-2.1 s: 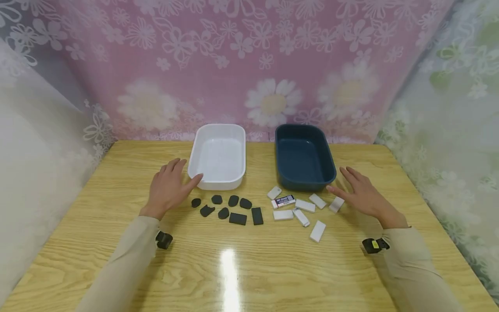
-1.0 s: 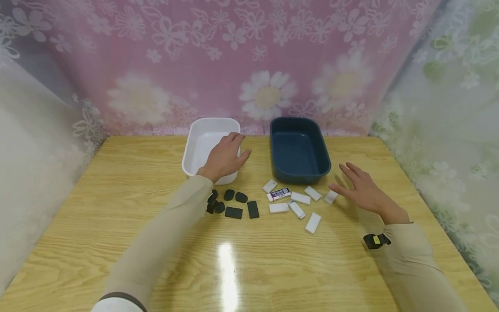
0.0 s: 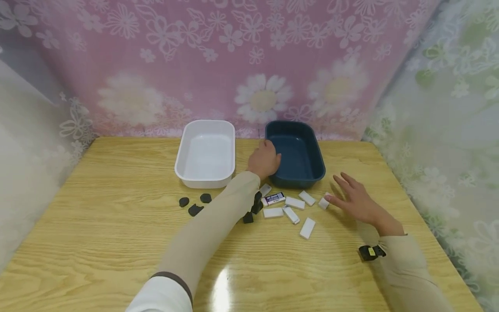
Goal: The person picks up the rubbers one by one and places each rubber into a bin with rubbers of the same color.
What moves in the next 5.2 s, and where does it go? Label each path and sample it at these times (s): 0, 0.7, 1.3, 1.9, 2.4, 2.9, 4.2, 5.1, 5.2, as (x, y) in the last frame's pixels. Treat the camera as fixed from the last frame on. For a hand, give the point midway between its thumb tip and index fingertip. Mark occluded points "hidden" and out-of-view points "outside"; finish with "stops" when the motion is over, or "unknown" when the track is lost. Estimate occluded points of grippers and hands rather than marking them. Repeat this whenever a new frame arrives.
white rectangular eraser: (324, 203) (324, 203) (324, 203) (325, 203) (322, 177) (297, 168) (293, 174) stops
right hand: (337, 186) (338, 187) (332, 198) (331, 203) (330, 180) (304, 170) (316, 179) (312, 199) (312, 199)

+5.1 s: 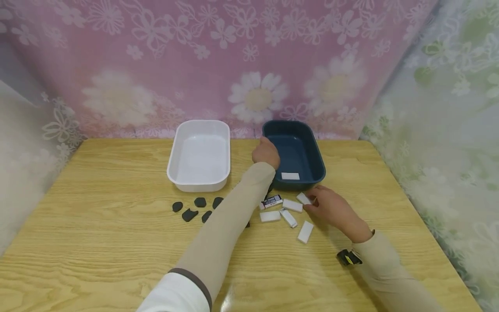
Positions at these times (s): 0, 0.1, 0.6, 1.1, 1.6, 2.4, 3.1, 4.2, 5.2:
white rectangular eraser: (304, 199) (303, 199) (308, 202) (307, 168) (292, 162) (288, 165) stops
white rectangular eraser: (305, 231) (305, 231) (305, 231) (305, 231) (305, 231) (305, 231) (305, 231) (304, 232) (305, 158)
right hand: (310, 202) (310, 202) (315, 203) (315, 173) (299, 163) (295, 165) (310, 181) (307, 233) (310, 157)

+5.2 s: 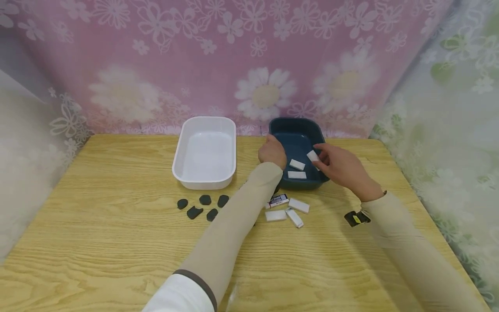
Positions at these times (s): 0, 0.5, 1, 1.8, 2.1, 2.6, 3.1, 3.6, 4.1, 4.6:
white rectangular eraser: (313, 157) (309, 160) (307, 166) (311, 170) stops
white rectangular eraser: (299, 205) (299, 205) (299, 205) (299, 205) (299, 205) (298, 204) (305, 201) (314, 157) (302, 152) (300, 157)
right hand: (318, 156) (314, 161) (316, 165) (314, 181) (308, 204) (303, 206) (311, 201) (321, 161) (309, 153) (307, 158)

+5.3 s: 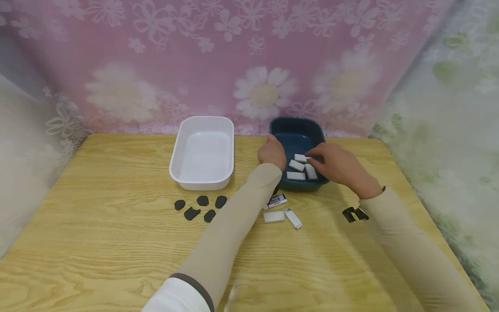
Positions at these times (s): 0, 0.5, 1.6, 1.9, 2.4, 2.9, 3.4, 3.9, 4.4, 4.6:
narrow white eraser: (293, 218) (293, 218) (307, 185) (312, 150) (299, 143) (297, 150) (301, 150) stops
right hand: (312, 160) (303, 207) (312, 186) (317, 152) (305, 144) (304, 149) (313, 140) (327, 141) (326, 146) (327, 146)

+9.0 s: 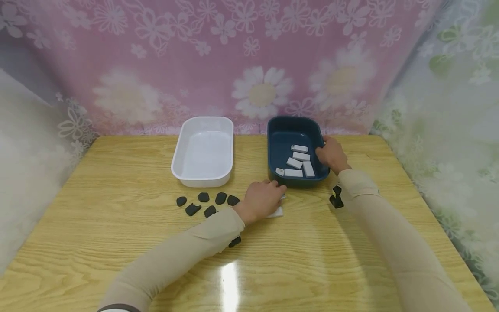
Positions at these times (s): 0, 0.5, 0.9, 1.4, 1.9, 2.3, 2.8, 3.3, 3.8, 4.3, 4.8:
white eraser with printed sleeve: (282, 197) (283, 191) (284, 186) (291, 148) hidden hidden hidden (280, 158) stops
white rectangular eraser: (276, 212) (276, 212) (276, 212) (276, 212) (276, 212) (276, 212) (276, 212) (276, 212) (279, 211) (282, 211) (284, 187)
left hand: (287, 195) (287, 197) (291, 185) (298, 147) (293, 148) (291, 153) (293, 152) (281, 171) (284, 212) (285, 210) (292, 187)

